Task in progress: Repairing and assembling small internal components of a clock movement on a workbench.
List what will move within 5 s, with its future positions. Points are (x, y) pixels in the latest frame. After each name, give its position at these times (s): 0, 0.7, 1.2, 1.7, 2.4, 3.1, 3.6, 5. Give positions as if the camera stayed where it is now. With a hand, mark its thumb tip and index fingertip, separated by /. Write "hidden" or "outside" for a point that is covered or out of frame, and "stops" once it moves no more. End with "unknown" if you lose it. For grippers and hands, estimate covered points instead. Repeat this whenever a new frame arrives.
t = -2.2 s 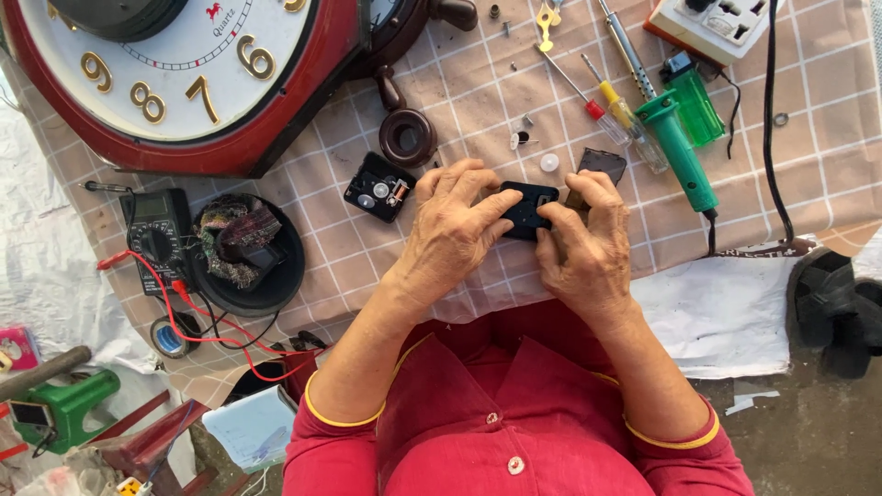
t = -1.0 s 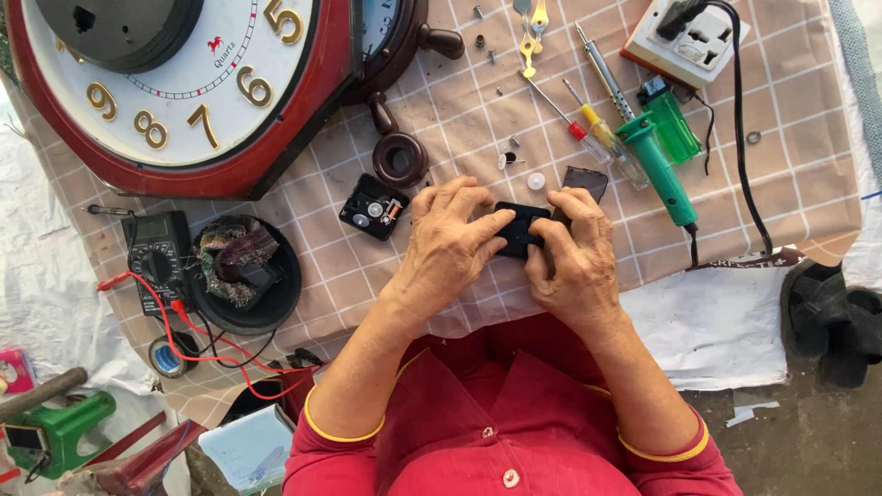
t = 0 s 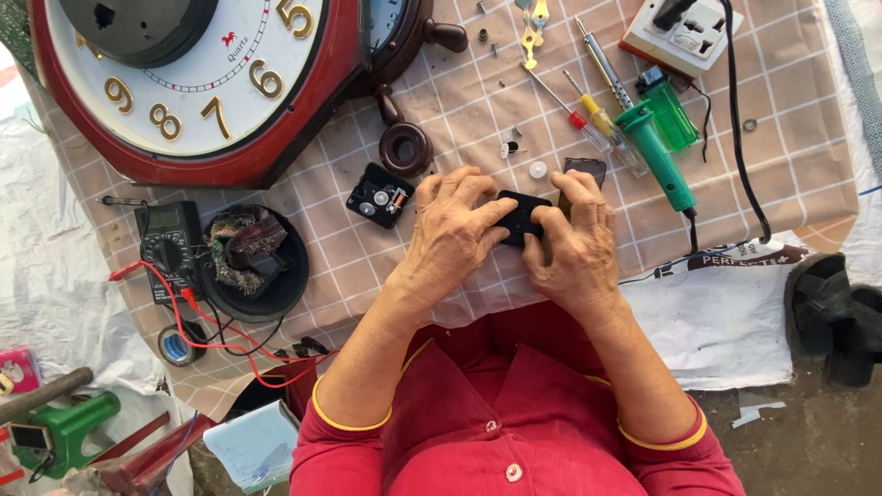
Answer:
left hand: (510, 231)/(511, 206) (516, 238)/(522, 207) (522, 237)/(534, 214) (524, 230)/(534, 212) (516, 237)/(518, 210) (515, 230)/(519, 222) (525, 234)/(525, 225) (517, 240)/(529, 209)
right hand: (527, 233)/(535, 216) (566, 227)/(556, 216) (566, 225)/(554, 219) (565, 224)/(553, 221) (545, 254)/(543, 248) (537, 244)/(533, 239) (548, 245)/(539, 245) (555, 243)/(537, 230)

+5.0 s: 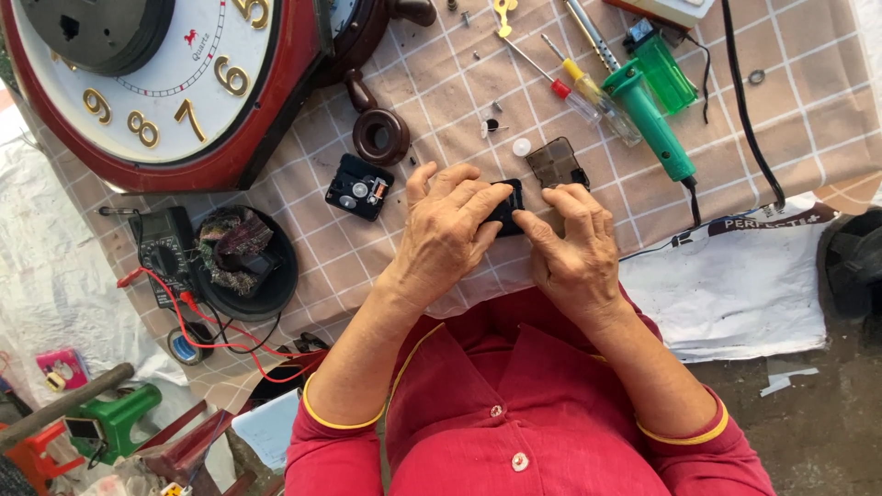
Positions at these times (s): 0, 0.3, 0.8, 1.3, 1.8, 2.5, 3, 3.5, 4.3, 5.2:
left hand: (501, 223)/(509, 191) (499, 228)/(504, 192) (472, 235)/(461, 194) (488, 227)/(476, 195) (489, 226)/(479, 194) (491, 225)/(482, 194) (489, 230)/(482, 198) (489, 228)/(480, 202) (500, 211)/(484, 188) (496, 206)/(482, 189)
right hand: (538, 225)/(518, 213) (535, 227)/(516, 213) (523, 226)/(511, 209) (506, 223)/(508, 207) (508, 223)/(505, 209) (510, 216)/(507, 208) (514, 225)/(504, 219) (528, 221)/(514, 213) (538, 198)/(529, 190) (525, 200)/(511, 193)

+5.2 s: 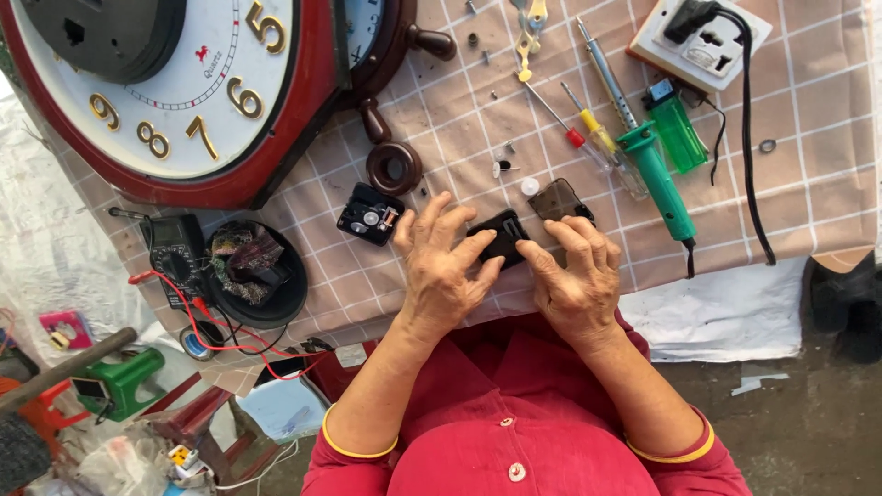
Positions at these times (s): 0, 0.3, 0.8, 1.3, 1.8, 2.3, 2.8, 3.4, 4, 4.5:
black square clock movement case: (499, 240) (501, 239) (505, 239) (501, 241) (501, 241) (501, 241) (498, 243) (502, 245) (498, 256) (499, 262)
small dark inner plate: hidden hidden hidden hidden hidden hidden hidden hidden (473, 258) (505, 298)
left hand: (505, 253)/(492, 235) (501, 255)/(490, 236) (502, 262)/(485, 229) (504, 279)/(460, 222) (484, 286)/(460, 237) (468, 298)/(453, 268) (480, 267)/(470, 237) (487, 259)/(498, 235) (474, 259)/(483, 254) (496, 304)/(498, 299)
right hand: (534, 253)/(521, 243) (528, 252)/(518, 246) (542, 260)/(528, 249) (539, 257)/(526, 245) (533, 263)/(520, 250) (513, 278)/(501, 265) (518, 277)/(504, 266) (536, 267)/(519, 257) (542, 270)/(524, 263) (535, 305)/(529, 284)

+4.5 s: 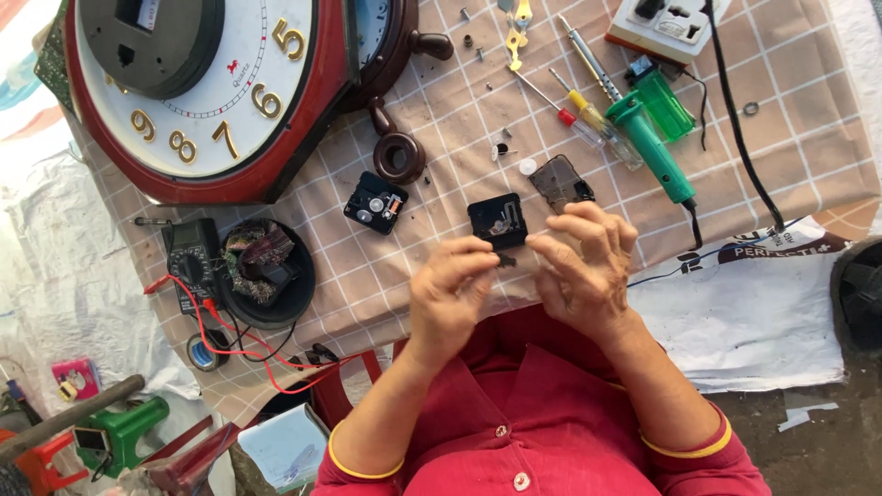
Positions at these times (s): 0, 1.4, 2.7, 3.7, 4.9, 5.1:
smoky translucent plastic cover: (561, 183) (561, 183) (561, 183) (561, 183) (572, 194) (579, 188)
left hand: (496, 267)/(497, 259) (506, 232)/(500, 211) (506, 230)/(502, 211) (493, 224)/(503, 210) stops
right hand: (534, 262)/(527, 241) (557, 239)/(542, 235) (553, 240)/(539, 237) (543, 240)/(535, 241) (549, 237)/(518, 221) (542, 235)/(517, 224)

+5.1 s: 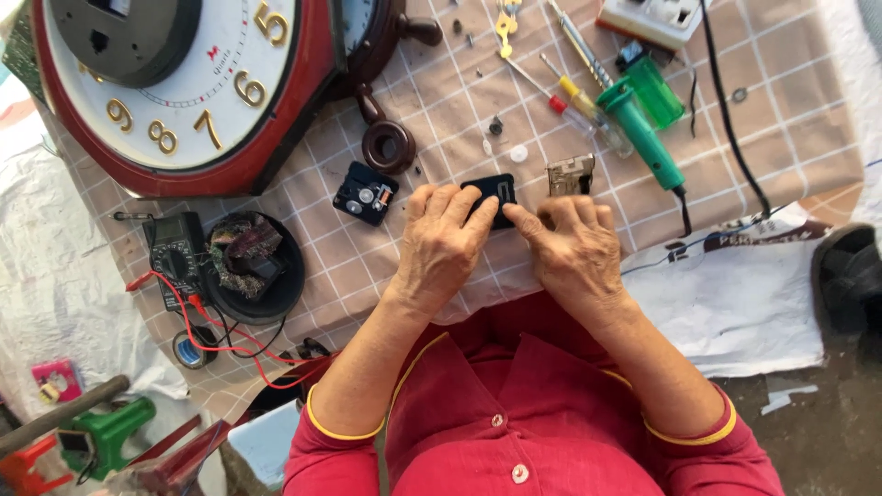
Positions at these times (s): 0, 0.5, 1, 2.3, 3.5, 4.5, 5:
smoky translucent plastic cover: (571, 176) (564, 156) stops
left hand: (490, 210)/(495, 201) (460, 279)/(457, 259) (448, 308)/(450, 298) (448, 285)/(448, 274) (480, 239)/(457, 188) (471, 224)/(460, 202) (471, 222)/(459, 204)
right hand: (535, 223)/(509, 213) (550, 228)/(526, 219) (534, 243)/(520, 243) (532, 219)/(514, 215) (483, 231)/(476, 196) (485, 230)/(480, 204) (487, 223)/(482, 204)

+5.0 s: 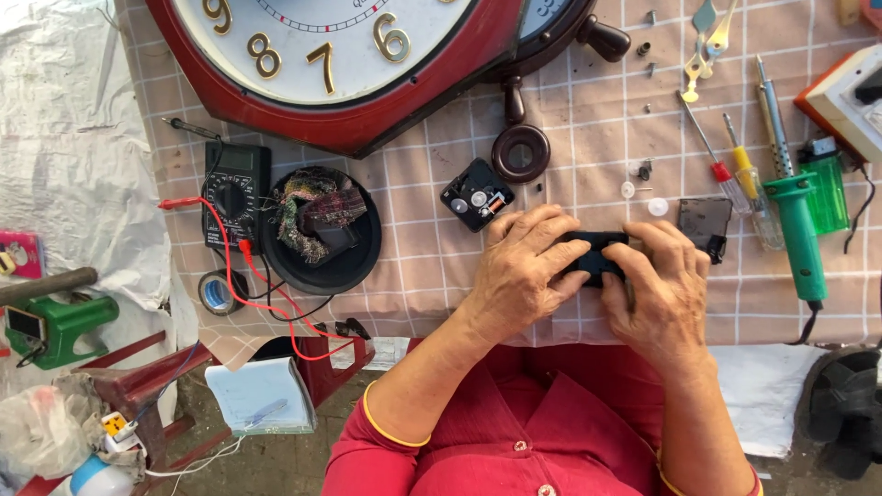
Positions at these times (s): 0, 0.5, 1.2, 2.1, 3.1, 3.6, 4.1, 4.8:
small white plastic gear: (627, 190) (627, 190) (627, 190) hidden (605, 267) (605, 271) stops
left hand: (590, 267)/(588, 246) (597, 272)/(593, 249) (603, 278)/(602, 244) (578, 281)/(578, 242) (583, 276)/(574, 240) stops
right hand: (603, 271)/(606, 251) (656, 274)/(648, 268) (648, 273)/(631, 272) (638, 191)/(632, 189) (601, 272)/(601, 267) (599, 278)/(600, 274) (597, 273)/(596, 266) (596, 274)/(594, 261)

